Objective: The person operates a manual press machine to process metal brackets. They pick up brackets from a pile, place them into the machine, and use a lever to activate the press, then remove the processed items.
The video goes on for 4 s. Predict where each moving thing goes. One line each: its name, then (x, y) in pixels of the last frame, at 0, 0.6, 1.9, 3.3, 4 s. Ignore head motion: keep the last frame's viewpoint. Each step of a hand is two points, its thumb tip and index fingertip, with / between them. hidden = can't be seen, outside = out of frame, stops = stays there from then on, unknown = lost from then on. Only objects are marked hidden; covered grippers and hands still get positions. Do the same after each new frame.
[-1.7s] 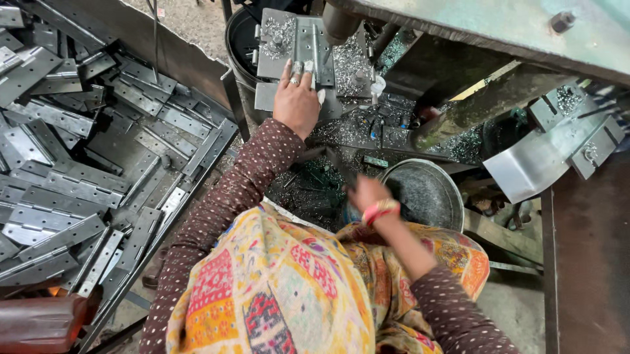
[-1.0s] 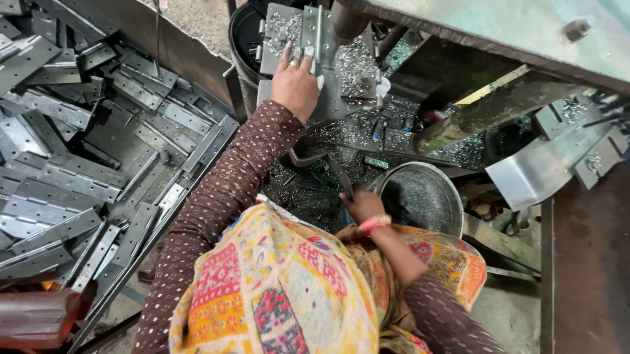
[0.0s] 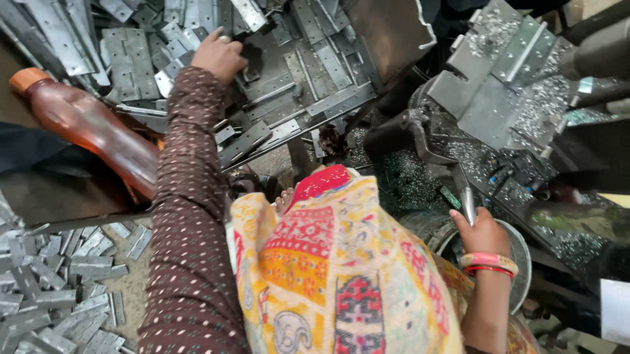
metal press lever: (458, 177) (457, 182) (445, 181) (433, 185) (439, 191)
steel hinge bracket: hidden (465, 72) (495, 90) (511, 64) (518, 58)
left hand: (246, 66)/(239, 61) (452, 106)/(468, 76) (472, 125)/(462, 113) (484, 108)/(468, 103) (484, 96)/(477, 90)
right hand: (452, 210)/(473, 215) (447, 210)/(467, 217) (440, 211)/(452, 216) (426, 212)/(439, 218) (430, 219)/(441, 227)

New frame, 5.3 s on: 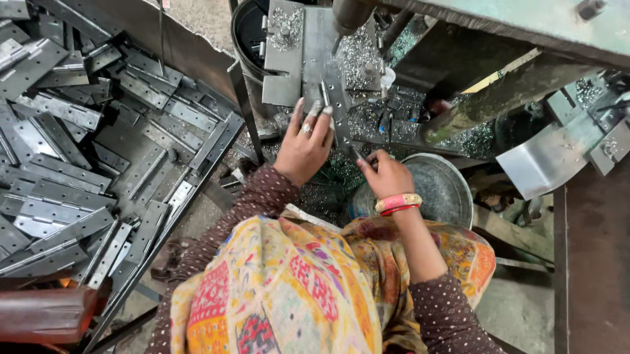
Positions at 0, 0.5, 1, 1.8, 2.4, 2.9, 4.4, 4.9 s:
metal press lever: (354, 154) (346, 150) (348, 155) (344, 151) (343, 151) (335, 166) (339, 145) (329, 146)
steel hinge bracket: (325, 101) (296, 69) (322, 83) (313, 56) (316, 52) (316, 46) (310, 26) (310, 26)
left hand: (332, 134)/(329, 122) (325, 92)/(322, 93) (328, 119)/(316, 107) (317, 90)/(306, 91) (322, 100)/(311, 99) (316, 97)/(306, 95) (186, 105)/(175, 96) (75, 178)/(94, 170)
right hand: (358, 165)/(370, 165) (358, 164)/(370, 165) (350, 173)/(366, 172) (348, 179)/(364, 177) (346, 180)/(365, 179) (341, 190)/(354, 190) (347, 173)/(366, 170) (340, 176)/(363, 181)

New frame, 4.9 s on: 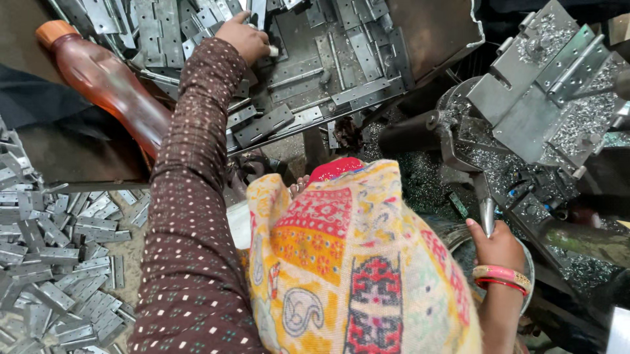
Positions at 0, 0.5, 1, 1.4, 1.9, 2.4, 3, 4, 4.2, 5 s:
metal press lever: (481, 187) (479, 189) (482, 191) (481, 204) (483, 201) (485, 204) (484, 203) (462, 206) stops
steel hinge bracket: hidden hidden outside (508, 66) (536, 114) (514, 130) (538, 137) (560, 102) (572, 97) (560, 108)
left hand: (257, 52)/(272, 55) (259, 48)/(264, 36) (280, 26)/(288, 19) (469, 68)/(482, 58) (504, 116)/(520, 96) (488, 175)/(490, 137) (498, 175)/(492, 152) (523, 129)/(515, 118) (519, 136)/(511, 123) (512, 144)/(502, 134)
right hand: (469, 220)/(485, 241) (469, 222)/(485, 240) (472, 226)/(487, 242) (471, 231)/(488, 242) (470, 228)/(487, 238) (468, 229)/(485, 239) (468, 228)/(486, 239) (450, 228)/(461, 240) (446, 226)/(457, 235) (454, 227)/(465, 235)

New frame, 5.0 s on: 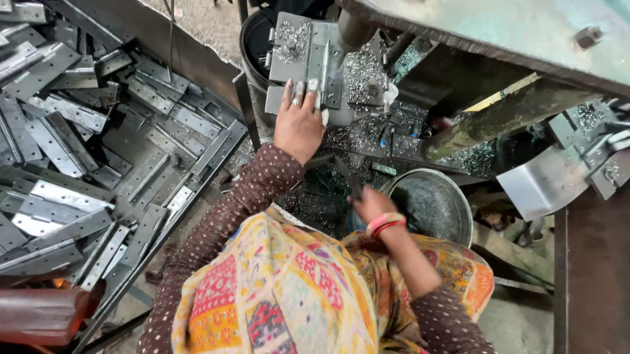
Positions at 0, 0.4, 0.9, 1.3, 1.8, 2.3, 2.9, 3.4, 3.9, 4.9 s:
metal press lever: (345, 172) (345, 179) (350, 160) (355, 161) (346, 178) (356, 167) (356, 164) (359, 169) (348, 177) (350, 170)
steel hinge bracket: (325, 75) (330, 62) (332, 61) (334, 59) (333, 43) (336, 99) (306, 98) (333, 113) (331, 89) (329, 77)
left hand: (322, 115)/(314, 112) (328, 99)/(321, 99) (310, 174)/(309, 162) (339, 103)/(320, 101) (332, 86)/(312, 90) (340, 150)/(323, 138) (353, 103)/(348, 96) (348, 154)/(324, 127) (330, 120)/(320, 112) (323, 112)/(317, 104)
right hand: (351, 195)/(365, 194) (348, 198)/(361, 199) (354, 185)/(375, 183) (356, 184)/(377, 182) (351, 199)/(365, 199) (358, 187)/(378, 187) (357, 188)/(376, 187) (355, 188)/(376, 188) (353, 197)/(367, 200) (353, 193)/(370, 193)

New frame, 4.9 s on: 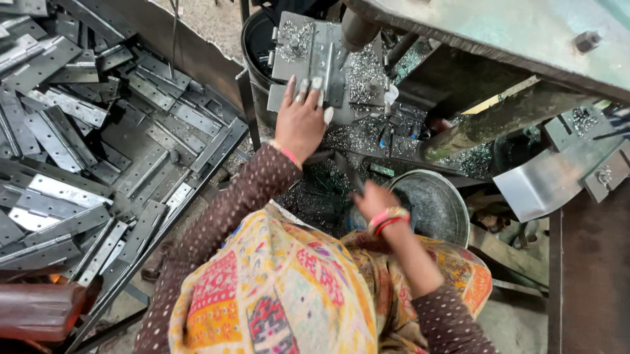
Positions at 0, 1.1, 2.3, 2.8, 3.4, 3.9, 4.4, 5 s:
metal press lever: (348, 169) (339, 170) (341, 152) (339, 153) (338, 151) (345, 164) (349, 162) (340, 169)
steel hinge bracket: (328, 75) (316, 35) (325, 36) stops
steel hinge bracket: hidden hidden hidden (77, 180) (97, 162) (215, 94) (318, 95) (323, 85)
left hand: (321, 110)/(315, 102) (322, 80)/(308, 81) (71, 194)/(92, 183) (83, 194)/(89, 191) (86, 169)/(87, 157) (208, 108)/(204, 98) (333, 131)/(307, 111) (327, 114)/(314, 105)

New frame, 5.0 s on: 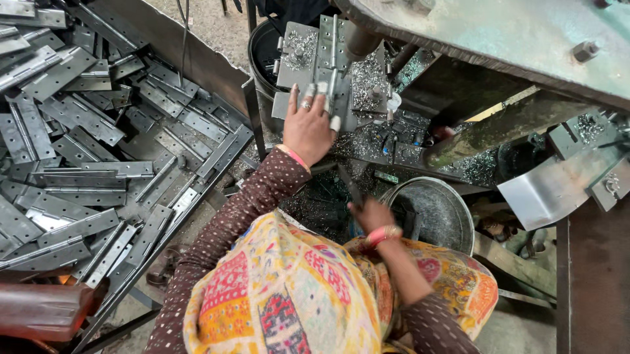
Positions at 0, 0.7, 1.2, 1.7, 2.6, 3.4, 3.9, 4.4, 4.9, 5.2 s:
metal press lever: (345, 177) (344, 182) (353, 173) (351, 174) (350, 177) (360, 175) (356, 172) (358, 177) (347, 182) (351, 174)
steel hinge bracket: (331, 95) (327, 81) (333, 73) (333, 72) (333, 58) (342, 116) (302, 104) (323, 112) (331, 97) (333, 94)
left hand: (335, 123)/(322, 114) (330, 107)/(321, 98) (335, 113)/(325, 111) (332, 111)/(320, 114) (331, 97)/(321, 98) (342, 148)/(342, 136) (350, 114)/(345, 107) (339, 146)/(315, 131) (332, 131)/(321, 122) (333, 121)/(321, 116)
right hand: (349, 203)/(365, 208) (349, 204)/(364, 207) (355, 200)/(373, 200) (354, 202)/(371, 204) (356, 203)/(369, 203) (361, 200)/(379, 199) (358, 197)/(377, 197) (357, 199)/(376, 199) (350, 205)/(365, 207) (356, 200)/(371, 199)

